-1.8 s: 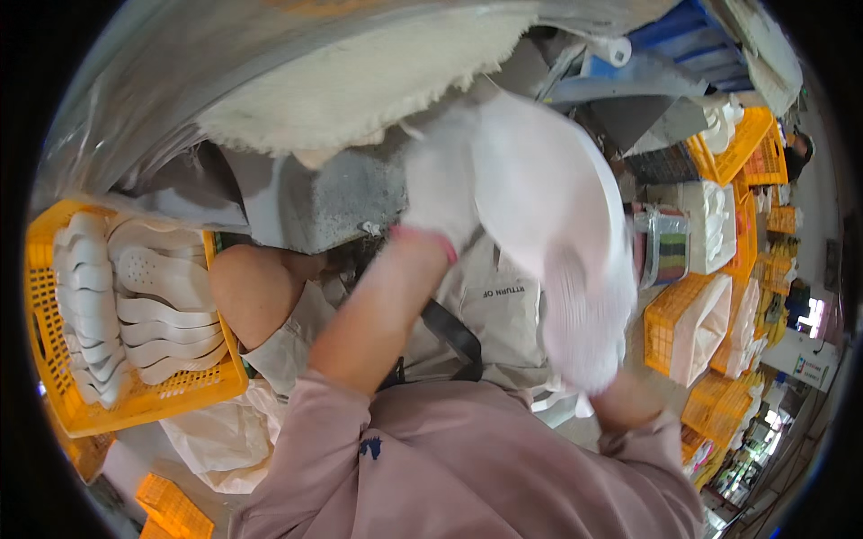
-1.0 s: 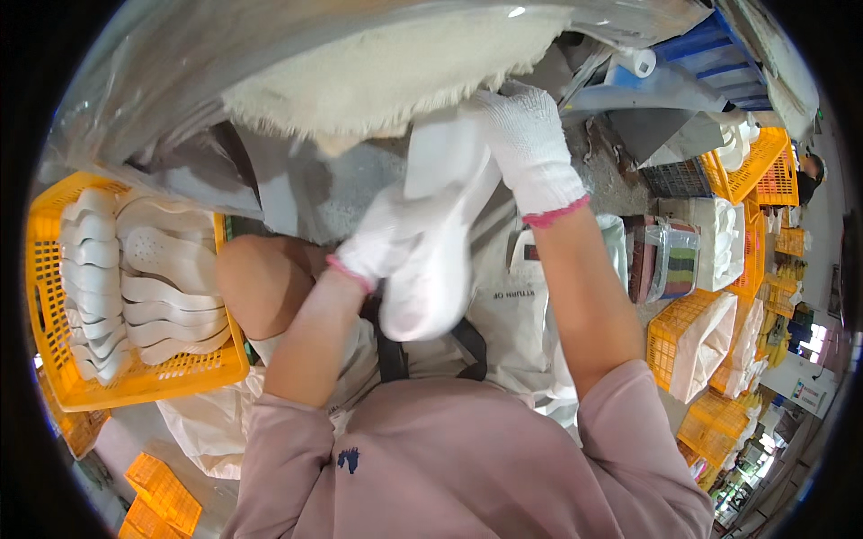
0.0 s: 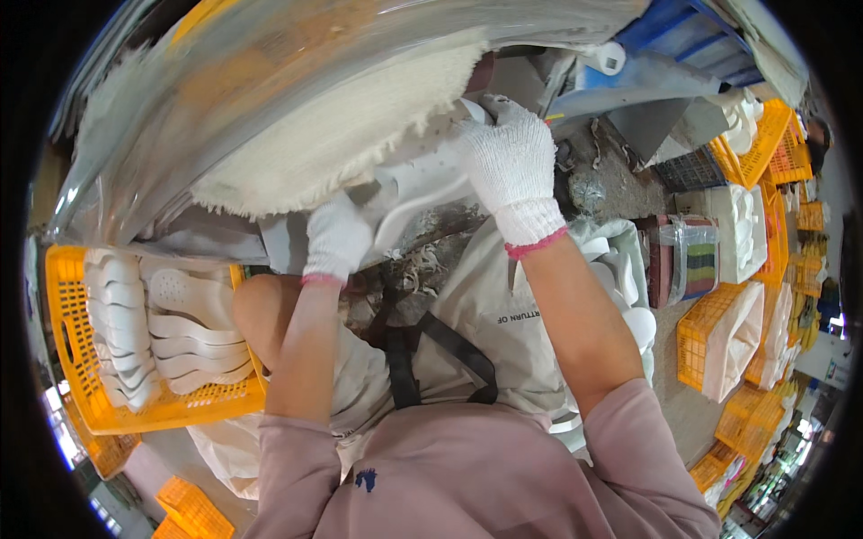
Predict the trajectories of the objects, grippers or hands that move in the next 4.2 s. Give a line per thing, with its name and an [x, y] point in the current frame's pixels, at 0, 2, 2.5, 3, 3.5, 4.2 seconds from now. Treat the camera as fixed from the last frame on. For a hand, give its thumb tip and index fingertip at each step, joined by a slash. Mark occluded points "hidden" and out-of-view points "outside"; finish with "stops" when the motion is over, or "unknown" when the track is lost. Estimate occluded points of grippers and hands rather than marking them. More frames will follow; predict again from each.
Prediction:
white foam shoe sole: [411, 182] [434, 283] [427, 272] [398, 212] [380, 198] [445, 253]
left hand: [389, 194]/[354, 173] [374, 176]/[394, 169] [394, 188]/[417, 179] [381, 164]/[397, 156] [346, 175]/[382, 154] [372, 205]/[412, 189]
right hand: [459, 124]/[478, 110] [344, 223]/[361, 207] [398, 349]/[406, 296] [377, 262]/[393, 215] [352, 246]/[364, 199] [480, 355]/[497, 308]

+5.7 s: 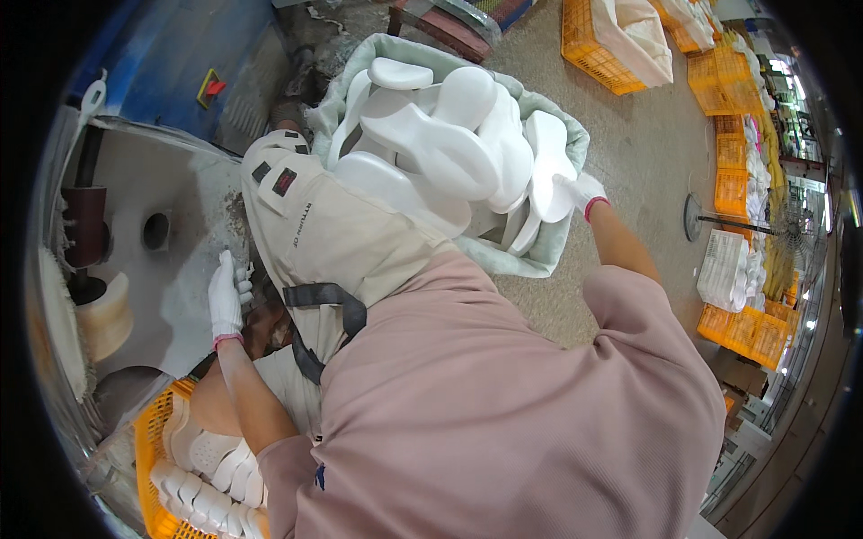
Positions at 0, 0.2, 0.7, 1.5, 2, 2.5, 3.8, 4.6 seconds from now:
white foam shoe sole: [549, 164] [550, 164] [535, 126] [238, 276] [250, 248] [239, 235] [609, 111] [532, 155]
left hand: [224, 252]/[238, 259] [219, 256]/[237, 264] [224, 246]/[240, 255] [155, 315]/[152, 301] [151, 320]/[151, 274] [163, 271]/[167, 255] [236, 232]/[246, 235] [231, 258]/[244, 264]
right hand: [556, 177]/[566, 174] [568, 159]/[577, 159] [538, 136]/[554, 120] [226, 342]/[216, 289] [245, 323]/[232, 260] [173, 321]/[175, 264] [616, 128]/[606, 123] unknown

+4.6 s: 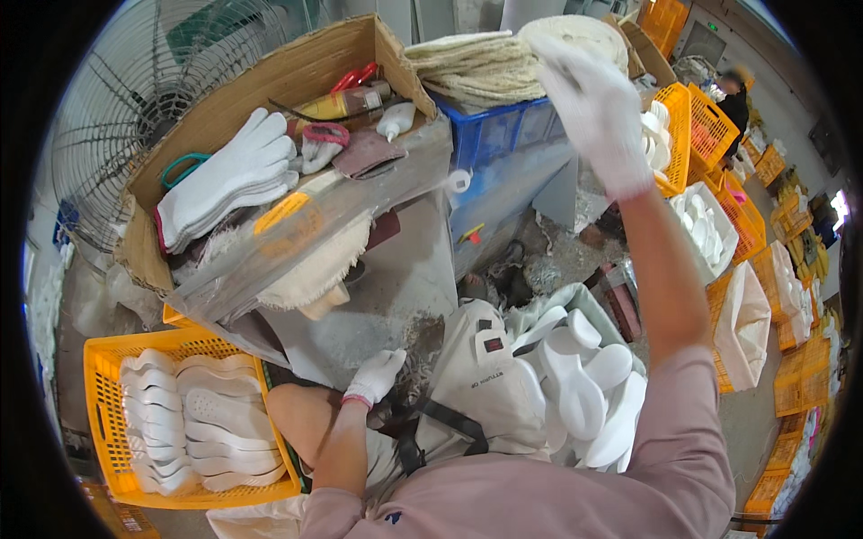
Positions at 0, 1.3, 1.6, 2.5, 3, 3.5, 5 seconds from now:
round cloth buffing wheel: [573, 43] [574, 252] [577, 392] hidden hidden hidden hidden
green lined crate of soles: [580, 377] [580, 377] [580, 377] [603, 446] hidden hidden hidden
left hand: [402, 352]/[397, 360] [402, 335]/[405, 341] [402, 345]/[398, 360] [362, 331]/[352, 334] [241, 434]/[241, 424] [328, 438]/[330, 432] [409, 354]/[409, 355]
right hand: [540, 76]/[535, 47] [589, 325]/[588, 323] [521, 382]/[524, 377] [557, 405]/[557, 399] [610, 459]/[610, 454] [514, 324]/[511, 314] [534, 410]/[549, 392]

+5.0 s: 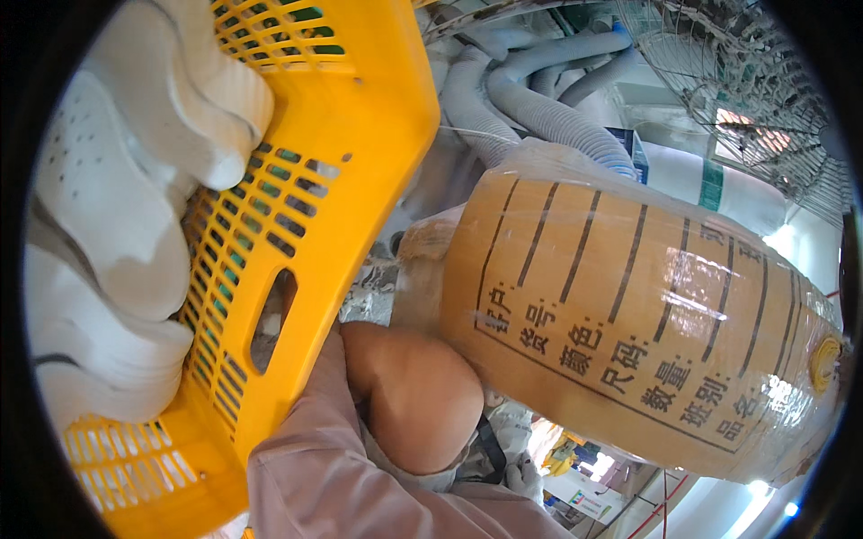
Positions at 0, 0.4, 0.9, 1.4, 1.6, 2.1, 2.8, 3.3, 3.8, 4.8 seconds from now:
orange crate with cream liner: [145, 496] [145, 496] [145, 496] [121, 467] [121, 440] [178, 486] [362, 489] [434, 456] [506, 406] hidden
white foam shoe sole: [360, 284] [360, 284] outside [143, 291] [143, 291] [143, 291] hidden hidden [154, 300] [562, 446]
left hand: [384, 272]/[378, 266] [285, 311]/[277, 294] outside [214, 462]/[203, 455] [227, 477]/[218, 466] [178, 505]/[163, 489] [189, 430]/[171, 395] [224, 422]/[208, 385] [221, 379]/[204, 355] [545, 433]/[535, 403]
right hand: [512, 465]/[517, 455] [511, 451]/[513, 450] [503, 420]/[512, 418] [504, 419]/[502, 407] [552, 398]/[549, 386] [407, 476]/[395, 479] [391, 471]/[385, 465] [402, 396]/[397, 391] [495, 360]/[482, 353] [560, 446]/[562, 422]

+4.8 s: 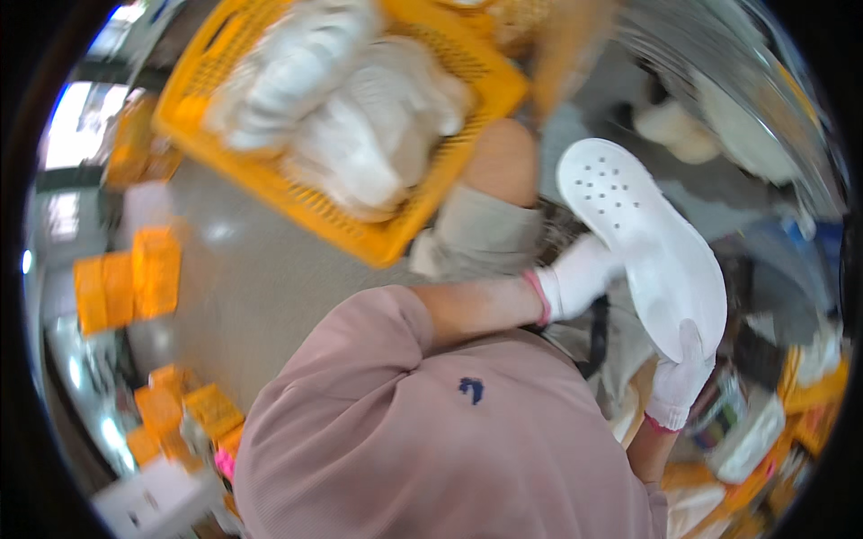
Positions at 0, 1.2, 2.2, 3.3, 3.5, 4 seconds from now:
white foam shoe sole: [647, 249] [662, 188] [640, 212] [666, 211] [636, 222] [651, 176]
left hand: [636, 246]/[637, 230] [624, 167]/[603, 141] [644, 198]/[634, 193] [661, 191]/[656, 195] [622, 143]/[655, 181] [637, 157]/[638, 151]
right hand: [682, 326]/[691, 302] [713, 187]/[710, 185] [702, 175]/[712, 178] [673, 268]/[680, 238] [622, 279]/[632, 240] [641, 184]/[654, 179]

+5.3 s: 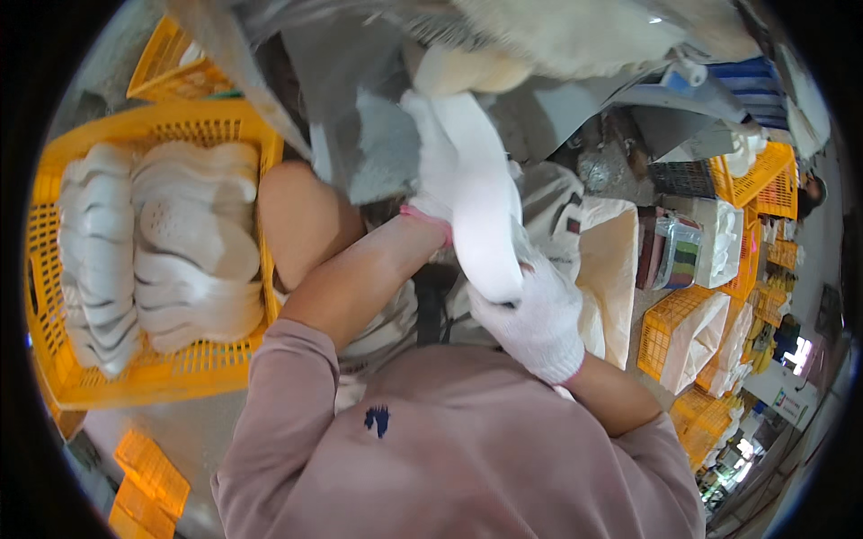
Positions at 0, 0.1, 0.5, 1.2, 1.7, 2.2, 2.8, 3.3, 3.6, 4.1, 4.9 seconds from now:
white foam shoe sole: [483, 195] [481, 187] [499, 217] [463, 121] [488, 153] [514, 173] hidden hidden hidden hidden hidden
white foam shoe sole: [198, 236] [198, 236] [198, 236] [198, 236] [198, 236] [195, 236] [191, 237] [365, 341] [472, 340] [510, 198] [561, 116]
white foam shoe sole: hidden hidden hidden hidden hidden hidden hidden [351, 235] [172, 242] [220, 265] [220, 265]
left hand: [402, 105]/[484, 113] [401, 104]/[481, 113] [409, 136]/[493, 158] [431, 88]/[451, 80] [430, 80]/[461, 71] [455, 114]/[455, 106] [241, 278]/[231, 273] [257, 313]/[258, 280] [176, 208]/[156, 202] [480, 148]/[489, 149] [489, 64]/[514, 62]
right hand: [471, 279]/[500, 235] [470, 280]/[500, 237] [492, 331]/[511, 299] [442, 144]/[479, 109] [458, 204]/[472, 186] [544, 215]/[537, 184] [614, 286]/[616, 277] [413, 326]/[403, 246] [518, 350]/[516, 303] [578, 303]/[592, 249] [584, 160]/[600, 120]

